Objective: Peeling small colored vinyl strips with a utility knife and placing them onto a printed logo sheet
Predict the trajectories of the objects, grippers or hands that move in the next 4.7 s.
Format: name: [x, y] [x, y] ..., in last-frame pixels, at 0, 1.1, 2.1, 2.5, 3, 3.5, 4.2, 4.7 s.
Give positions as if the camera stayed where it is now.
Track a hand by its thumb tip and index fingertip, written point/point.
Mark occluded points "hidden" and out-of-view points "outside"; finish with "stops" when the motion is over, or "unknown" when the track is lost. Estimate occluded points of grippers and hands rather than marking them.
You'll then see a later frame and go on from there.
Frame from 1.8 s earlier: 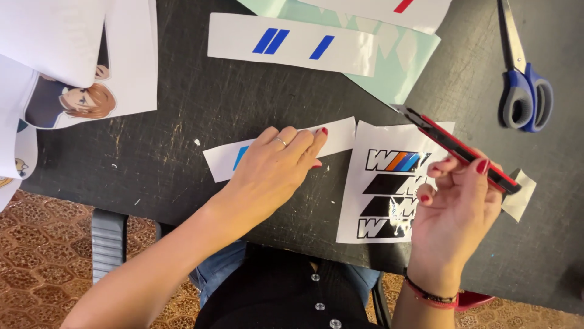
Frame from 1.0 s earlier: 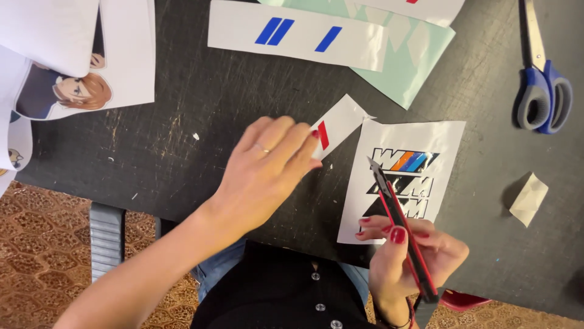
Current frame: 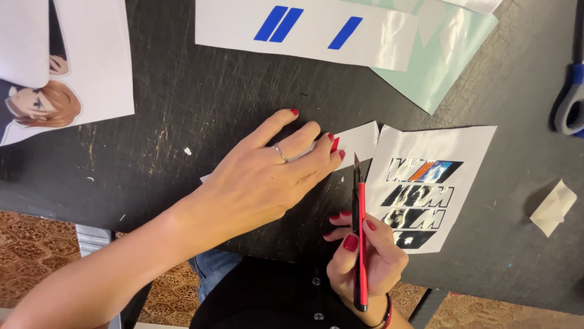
red and black utility knife: [360, 234] [371, 230] [358, 238] [368, 233] [375, 203] [346, 184] stops
left hand: [312, 167]/[339, 150] [316, 161]/[331, 137] [311, 158]/[323, 144] [312, 156]/[324, 144] [316, 167]/[329, 149] [314, 163]/[324, 146] stops
right hand: [354, 237]/[367, 220] [368, 233]/[373, 212] [348, 233]/[354, 223] [342, 242]/[356, 236] [371, 235]/[395, 209] [348, 214]/[354, 185] [341, 213]/[350, 184] [341, 213]/[350, 184]

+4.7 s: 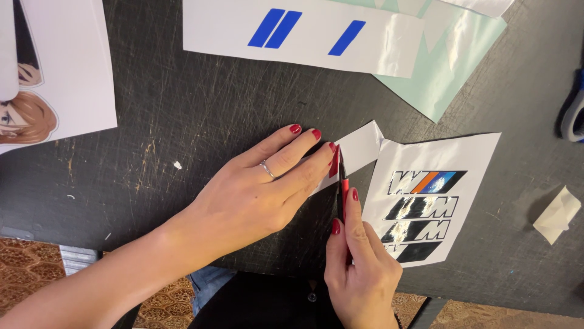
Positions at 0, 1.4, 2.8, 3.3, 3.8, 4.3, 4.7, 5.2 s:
red and black utility knife: [345, 196] [344, 195] [341, 197] [354, 195] [424, 217] [385, 224] [336, 230] [317, 214]
white backing strip with light blue stripes: [339, 160] [339, 159] [341, 157] [340, 158] [254, 146] [282, 116] [313, 145] [311, 144]
small red vinyl stripe: [334, 162] [334, 162] [334, 162] [334, 162] [308, 175] [296, 177] [288, 178] [292, 177]
left hand: [313, 174]/[326, 157] [314, 174]/[326, 156] [306, 174]/[318, 155] [308, 174]/[314, 158] [297, 171]/[310, 159] [313, 199]/[291, 146] [277, 195]/[318, 149] [281, 205]/[314, 155]
right hand: [343, 225]/[353, 196] [343, 225]/[352, 196] [346, 231]/[351, 197] [352, 225]/[364, 198] [411, 241]/[439, 212] [387, 246]/[399, 219] [344, 255]/[340, 235] [333, 234]/[322, 214]

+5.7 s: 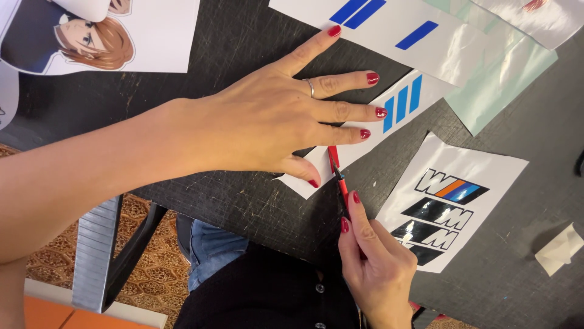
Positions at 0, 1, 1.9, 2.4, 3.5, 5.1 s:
red and black utility knife: [345, 198] [344, 197] [343, 199] [341, 199] [398, 216] [506, 257]
left hand: [320, 184]/[362, 139] [313, 192]/[345, 138] [311, 191]/[324, 139] [312, 188]/[325, 139] [312, 195]/[316, 151] unknown
right hand: [352, 221]/[354, 198] [354, 221]/[355, 198] [353, 225]/[352, 201] [347, 226]/[352, 201] [386, 231]/[393, 222] [485, 264]/[456, 262]

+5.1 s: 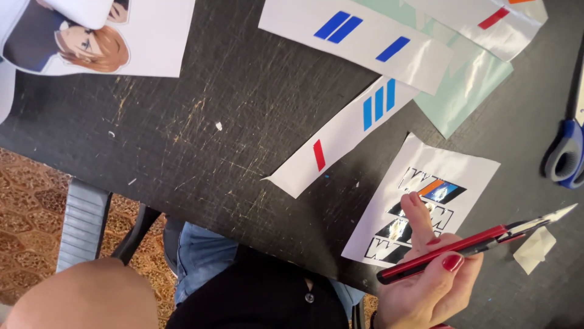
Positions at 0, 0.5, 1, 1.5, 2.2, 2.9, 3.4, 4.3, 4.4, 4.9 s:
red and black utility knife: [474, 244] [478, 247] [473, 240] [346, 209] [364, 215] [362, 221] [335, 215] [334, 209] stops
right hand: [455, 250]/[431, 252] [459, 256]/[437, 251] [453, 247]/[447, 243] [345, 234]/[358, 209] [360, 234]/[374, 207] [367, 242]/[372, 228] [336, 237]/[342, 226] [336, 234]/[343, 222] [335, 234]/[342, 222] [330, 237]/[336, 222]

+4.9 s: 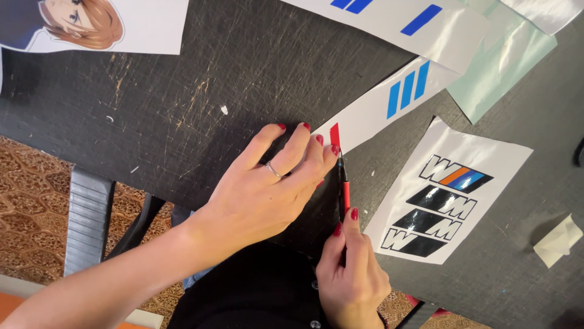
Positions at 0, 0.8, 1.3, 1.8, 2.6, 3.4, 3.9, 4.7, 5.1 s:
red and black utility knife: [346, 201] [347, 207] [344, 258] [367, 260] [357, 264] [398, 239] [375, 234] [369, 226] [364, 225]
white backing strip with light blue stripes: [365, 116] [365, 117] [368, 125] [368, 125] [368, 125] [373, 146] [316, 172] [316, 169] [310, 170]
small red vinyl stripe: [335, 137] [335, 137] [335, 137] [335, 137] [335, 137] [362, 191] [359, 172] stops
left hand: [317, 173]/[330, 145] [319, 175]/[331, 145] [322, 229]/[307, 234] [323, 228]/[326, 205] [299, 224]/[282, 244] [350, 236]/[364, 216] [355, 221]/[351, 179] [350, 216]/[348, 172] [347, 217]/[356, 174]
right hand: [346, 230]/[353, 215] [350, 236]/[355, 224] [354, 264]/[354, 260] [372, 277]/[368, 262] [368, 282]/[360, 263] [396, 262]/[399, 245] [382, 262]/[382, 248] [376, 253]/[376, 234] [369, 255]/[376, 236]

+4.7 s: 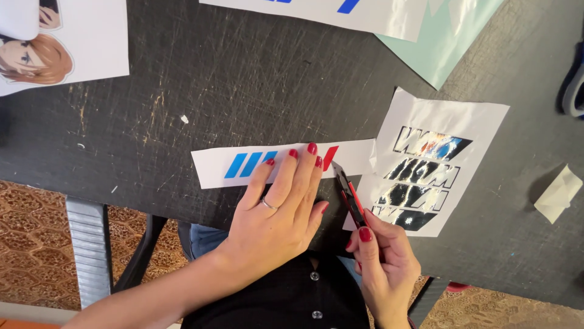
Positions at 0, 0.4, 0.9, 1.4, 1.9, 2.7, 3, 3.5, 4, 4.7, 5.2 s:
red and black utility knife: [356, 208] [350, 209] [356, 211] [471, 227] [448, 210] [444, 205] stops
white backing strip with light blue stripes: [285, 161] [282, 162] [283, 161] [266, 135] [262, 132] stops
small red vinyl stripe: [329, 157] [329, 157] [327, 156] [488, 168] [466, 152] [462, 148] stops
left hand: [328, 201]/[318, 158] [327, 202]/[327, 159] [329, 208]/[329, 170] [357, 185]/[337, 136] [428, 183]/[452, 133] [428, 178]/[449, 131] [430, 178]/[450, 130] [429, 178]/[449, 130] [429, 178]/[450, 130] [430, 177]/[450, 130] [431, 178]/[453, 136]
right hand: [365, 234]/[365, 215] [359, 237]/[363, 217] [371, 238]/[364, 215] [467, 245]/[464, 236] [453, 233]/[446, 222] [449, 228]/[443, 218] stops

